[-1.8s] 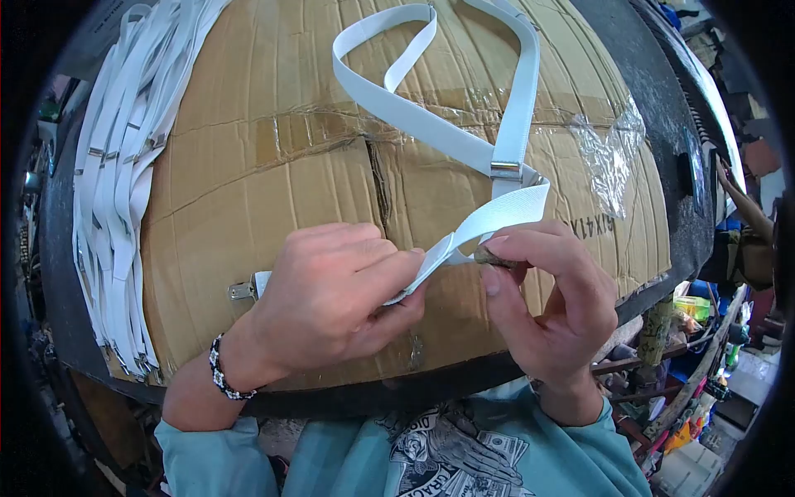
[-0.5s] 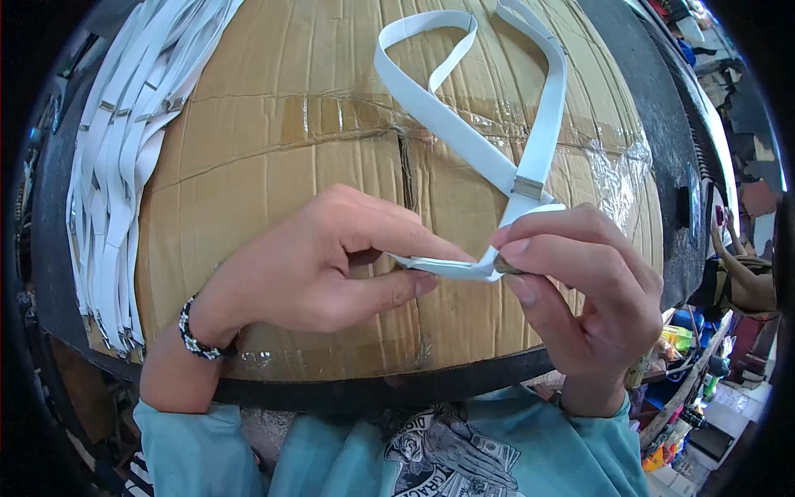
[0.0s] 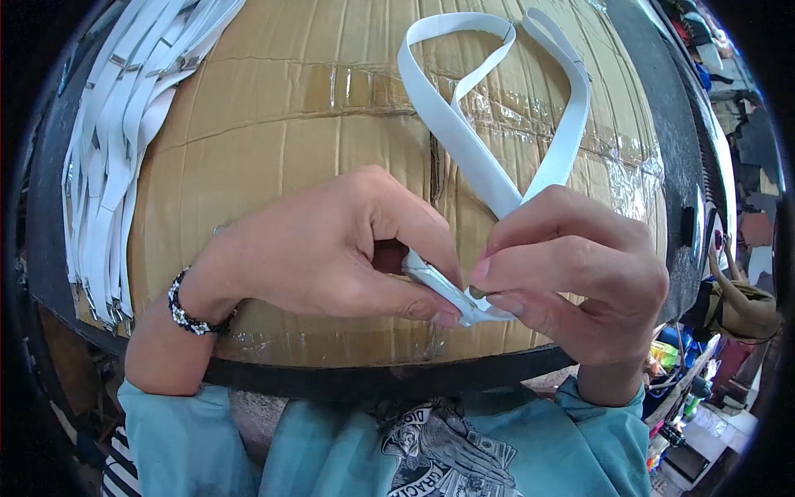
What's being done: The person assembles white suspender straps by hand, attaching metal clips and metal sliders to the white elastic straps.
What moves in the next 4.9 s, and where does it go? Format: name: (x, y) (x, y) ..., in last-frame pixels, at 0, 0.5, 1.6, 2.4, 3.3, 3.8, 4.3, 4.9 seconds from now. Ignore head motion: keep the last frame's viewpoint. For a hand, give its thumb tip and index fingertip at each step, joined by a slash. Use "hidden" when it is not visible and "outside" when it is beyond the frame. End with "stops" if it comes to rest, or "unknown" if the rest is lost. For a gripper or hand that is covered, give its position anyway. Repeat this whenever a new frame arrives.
small brown rubbery lump: (478, 292) (470, 308) (483, 288) (472, 311) (458, 317) (479, 291) (470, 310) (468, 312)
left hand: (431, 324)/(440, 300) (423, 321)/(437, 312) (423, 332)/(429, 321) (425, 335)/(435, 322) (423, 330)/(431, 319) (427, 334)/(429, 320) (427, 332)/(432, 318) (421, 335)/(421, 319)
right hand: (496, 303)/(495, 272) (489, 308)/(475, 296) (494, 298)/(485, 280) (486, 318)/(482, 299) (474, 315)/(465, 298) (490, 297)/(478, 284) (478, 309)/(473, 296) (477, 303)/(468, 290)

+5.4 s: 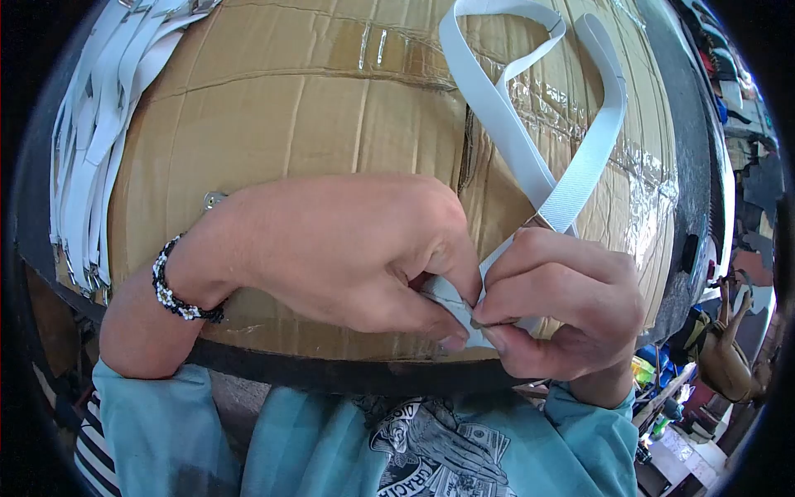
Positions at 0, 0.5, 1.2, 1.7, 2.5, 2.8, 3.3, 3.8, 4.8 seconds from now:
small brown rubbery lump: (479, 323) (485, 329) (503, 321) (515, 315) hidden hidden hidden hidden (515, 306)
left hand: (438, 340)/(442, 318) (435, 344)/(442, 326) (427, 340)/(437, 320) (434, 349)/(444, 331) (421, 350)/(436, 332) (434, 355)/(433, 333) (426, 342)/(432, 319) (428, 344)/(433, 323) (434, 352)/(457, 331)
right hand: (487, 325)/(486, 306) (495, 328)/(495, 310) (485, 325)/(488, 310) (504, 317)/(508, 301) (483, 327)/(489, 324) (497, 309)/(500, 305) (487, 317)/(489, 321) (488, 321)/(491, 319) (505, 316)/(520, 286)

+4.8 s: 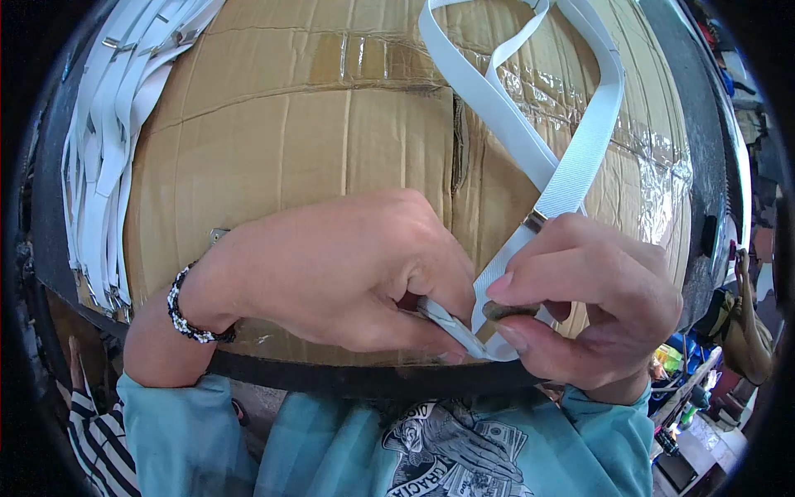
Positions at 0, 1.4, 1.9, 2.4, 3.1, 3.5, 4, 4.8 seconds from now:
white suspender with metal sliders: (544, 211) (545, 212) (552, 205) (567, 206) (570, 176) (589, 167) (603, 154) (493, 100)
small brown rubbery lump: (506, 311) (466, 327) (564, 243) (661, 184) (606, 199) (623, 204) (636, 230) (512, 280)
left hand: (433, 357)/(455, 336) (439, 348)/(435, 321) (454, 353)/(479, 335) (463, 325)/(477, 308) (526, 352)/(520, 306) (518, 334)/(533, 297) (496, 291)/(548, 281) (469, 294)/(473, 279)
right hand: (499, 321)/(508, 291) (478, 327)/(477, 319) (564, 267)/(576, 224) (681, 213)/(668, 159) (633, 213)/(608, 176) (649, 223)/(627, 185) (644, 250)/(644, 204) (513, 285)/(527, 283)

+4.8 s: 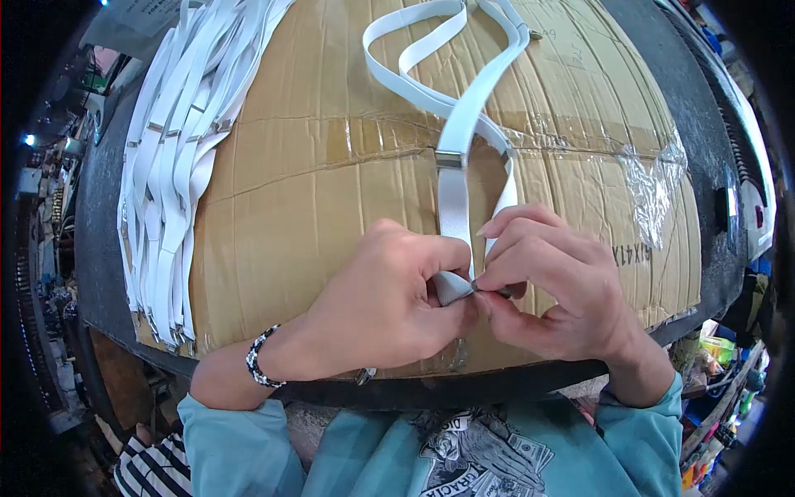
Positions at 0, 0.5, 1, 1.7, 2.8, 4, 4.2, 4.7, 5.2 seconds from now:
white suspender with metal sliders: (452, 155) (486, 153) (518, 168) (515, 163) (527, 118) (551, 145) (552, 142) (536, 169) (560, 163)
small brown rubbery lump: (487, 288) (541, 205) (552, 230) (535, 213) (537, 232) (542, 195) (535, 202) (621, 166) (606, 189)
left hand: (461, 305)/(460, 293) (451, 284)/(449, 269) (456, 301)/(476, 266) (457, 297)/(490, 280) (421, 231)/(435, 207) (465, 314)/(490, 271) (471, 314)/(514, 271) (427, 300)/(482, 282) (447, 288)/(465, 253)
right hand: (494, 294)/(493, 287) (549, 216)/(551, 196) (563, 236)/(560, 205) (547, 221)/(539, 199) (560, 236)/(556, 209) (559, 201)/(544, 189) (556, 205)/(541, 192) (649, 184)/(625, 143) (630, 207)/(610, 163)

